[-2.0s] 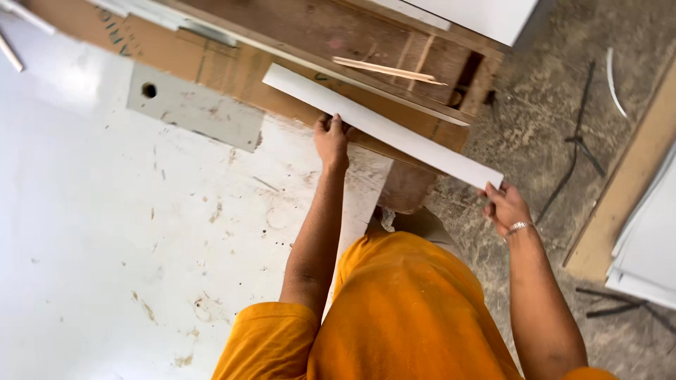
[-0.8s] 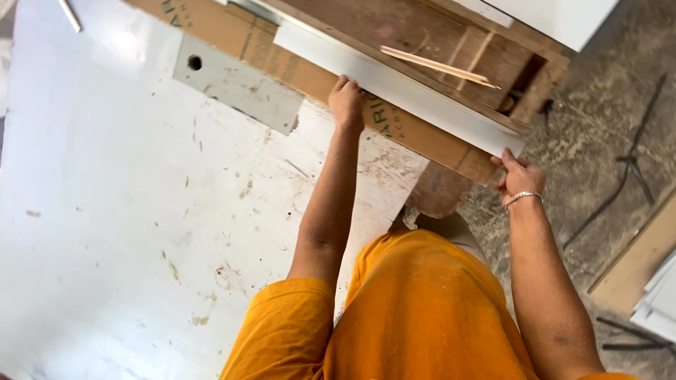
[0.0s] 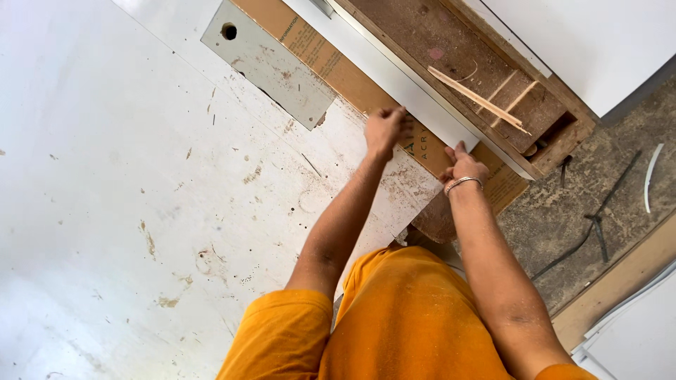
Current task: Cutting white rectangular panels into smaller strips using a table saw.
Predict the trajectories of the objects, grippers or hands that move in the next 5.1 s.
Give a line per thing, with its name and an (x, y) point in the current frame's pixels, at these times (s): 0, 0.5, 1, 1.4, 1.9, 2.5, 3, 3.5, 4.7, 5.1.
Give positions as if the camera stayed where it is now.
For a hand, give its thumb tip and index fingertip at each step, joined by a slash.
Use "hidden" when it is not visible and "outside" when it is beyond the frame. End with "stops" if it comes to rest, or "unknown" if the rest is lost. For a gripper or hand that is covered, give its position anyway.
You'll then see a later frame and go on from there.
narrow white strip: (380, 69) (359, 53) (333, 34) (306, 6) outside outside (371, 122) (470, 155) (460, 118) (439, 103)
left hand: (402, 108)/(397, 111) (410, 115)/(410, 114) (362, 73)/(364, 77) (325, 35)/(326, 36) (294, 5)/(299, 11) (290, 5)/(292, 10) (428, 194)/(427, 196) (438, 123)/(433, 124) (424, 101)/(427, 97) (402, 86)/(404, 83)
right hand: (463, 141)/(464, 153) (428, 116)/(420, 127) (435, 168)/(434, 171) (441, 182)/(438, 186) (451, 184)/(448, 191) (456, 194)/(450, 200) (454, 208)/(450, 206) (556, 230)/(558, 231) (547, 197)/(544, 205) (525, 184)/(524, 193)

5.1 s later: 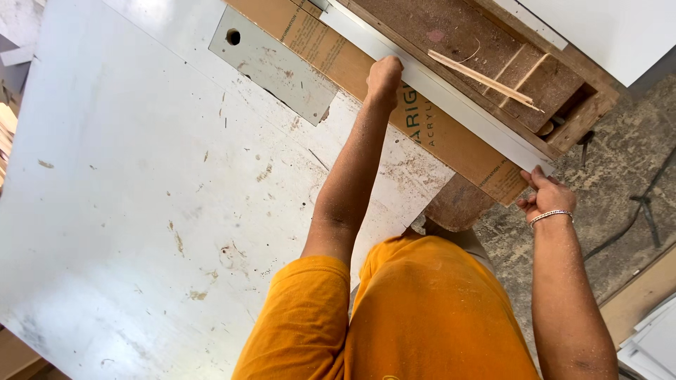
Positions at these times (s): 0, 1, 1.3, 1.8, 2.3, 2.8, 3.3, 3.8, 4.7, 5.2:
narrow white strip: (435, 90) (376, 54) (357, 42) (343, 32) (321, 19) (315, 14) (303, 11) outside (282, 6) (244, 20)
wooden push stick: (484, 80) (484, 80) (484, 80) (484, 80) (484, 80) (475, 78) (377, 40) outside (489, 59) (492, 72)
left hand: (393, 76)/(396, 72) (383, 74)/(361, 52) (381, 79)/(367, 59) (378, 75)/(359, 53) (350, 53)/(339, 41) (334, 33)/(329, 36) (320, 29)/(322, 41) (275, 21)/(261, 21) (255, 13)/outside (292, 59)/(272, 47)
right hand: (535, 166)/(534, 176) (447, 115)/(444, 114) (410, 80)/(403, 91) (387, 79)/(384, 79) (354, 70)/(348, 56) (481, 89)/(492, 85) (377, 53)/(379, 47) (404, 6)/outside (489, 96)/(507, 64) (494, 103)/(505, 90)

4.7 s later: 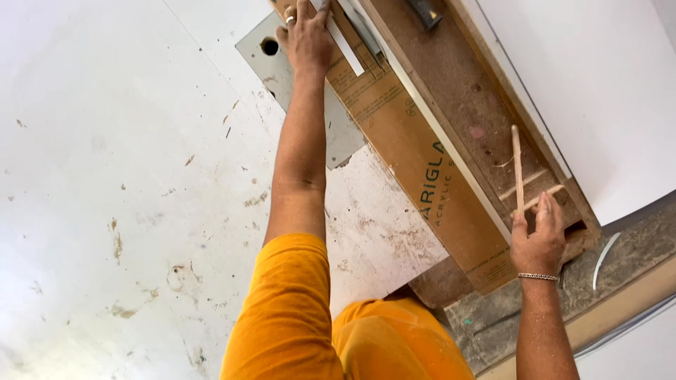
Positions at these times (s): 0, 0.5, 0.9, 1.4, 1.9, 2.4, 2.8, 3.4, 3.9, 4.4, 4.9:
narrow white strip: (340, 40) (304, 46) (352, 143) (424, 239) (490, 221) (495, 225) (482, 206) (467, 180) (469, 179) (452, 152) (434, 126)
left hand: (310, 35)/outside (340, 103)/(322, 82) (400, 244)/(387, 236) (421, 218)/(419, 213) (483, 231)/(471, 196) (497, 227)/(470, 186) (481, 207)/(464, 176) (469, 183)/(452, 150) (467, 181)/(447, 151) (465, 179)/(446, 147) (456, 163)/(437, 133)
right hand: (519, 215)/(543, 194) (527, 229)/(541, 222) (400, 255)/(403, 243) (480, 333)/(474, 322) (541, 310)/(548, 302) (549, 317)/(548, 312) (541, 299)/(541, 300) (528, 279)/(529, 277) (528, 269)/(525, 275) (511, 243)/(508, 253) (480, 211)/(484, 216)

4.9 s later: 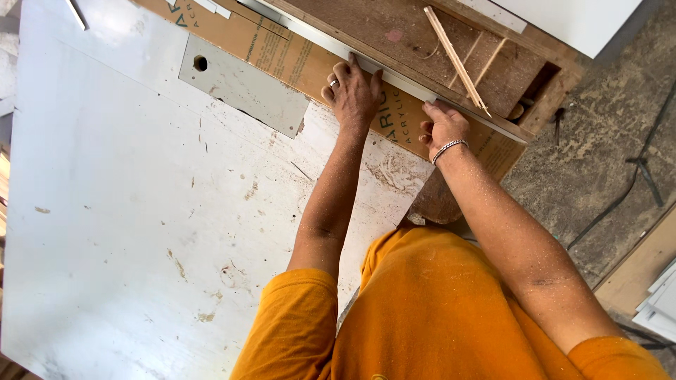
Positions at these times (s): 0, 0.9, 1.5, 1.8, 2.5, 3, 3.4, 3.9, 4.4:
narrow white strip: (338, 49) (303, 27) (298, 32) (296, 30) (270, 17) hidden hidden hidden hidden
wooden push stick: (455, 59) (455, 59) (458, 54) (403, 65) (345, 42) outside (426, 43) stops
white rectangular panel: (576, 19) (576, 19) (576, 19) (576, 19) (576, 19) (576, 19) (576, 19) outside outside
left hand: (380, 72)/(350, 55) (345, 69)/(329, 39) (325, 52)/(319, 50) (314, 50)/(317, 66) (325, 98)/(311, 88) (338, 142)/(330, 142) (343, 139)/(335, 140) (458, 154)/(437, 148) (504, 77)/(494, 69)
right hand: (424, 104)/(431, 107) (343, 60)/(347, 66) (467, 93)/(479, 85) (426, 85)/(432, 81) (342, 46)/(349, 56) (428, 46)/(428, 42) outside outside outside

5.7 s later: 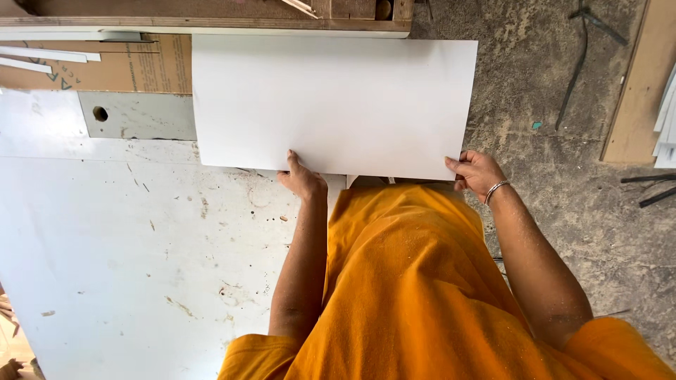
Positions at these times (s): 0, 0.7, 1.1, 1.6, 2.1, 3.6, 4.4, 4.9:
white rectangular panel: (333, 106) (306, 107) (274, 103) (218, 108) (155, 111) (199, 143) (361, 101) (313, 101)
left hand: (292, 149)/(279, 163) (261, 150)/(256, 164) (231, 148)/(230, 163) (182, 155)/(178, 170) (213, 157)/(212, 167) (232, 178)/(249, 171) (289, 143)/(282, 155) (243, 142)/(242, 154)
right hand: (448, 159)/(456, 163) (418, 152)/(430, 163) (383, 147)/(397, 157) (323, 145)/(338, 153) (268, 147)/(282, 153) (310, 176)/(315, 172) (474, 151)/(478, 159) (420, 146)/(426, 158)

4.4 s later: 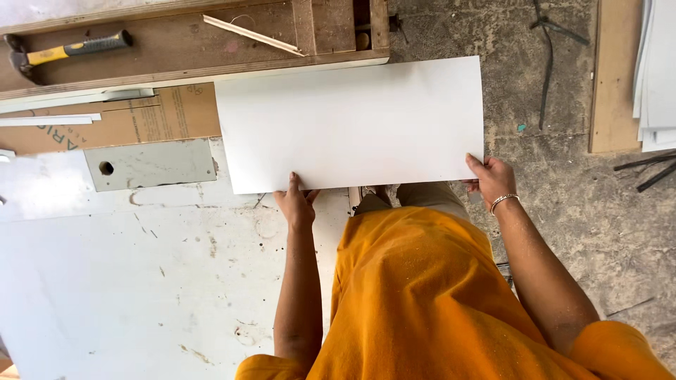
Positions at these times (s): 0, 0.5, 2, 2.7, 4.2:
white rectangular panel: (354, 125) (307, 131) (126, 168) (33, 177) (328, 122)
left hand: (292, 172)/(286, 184) (248, 177)/(248, 189) (202, 188)/(204, 195) (112, 194)/(117, 206) (299, 167)/(301, 179)
right hand: (467, 156)/(472, 163) (416, 158)/(424, 168) (291, 181)/(301, 184) (303, 181)/(308, 184) (444, 153)/(449, 165)

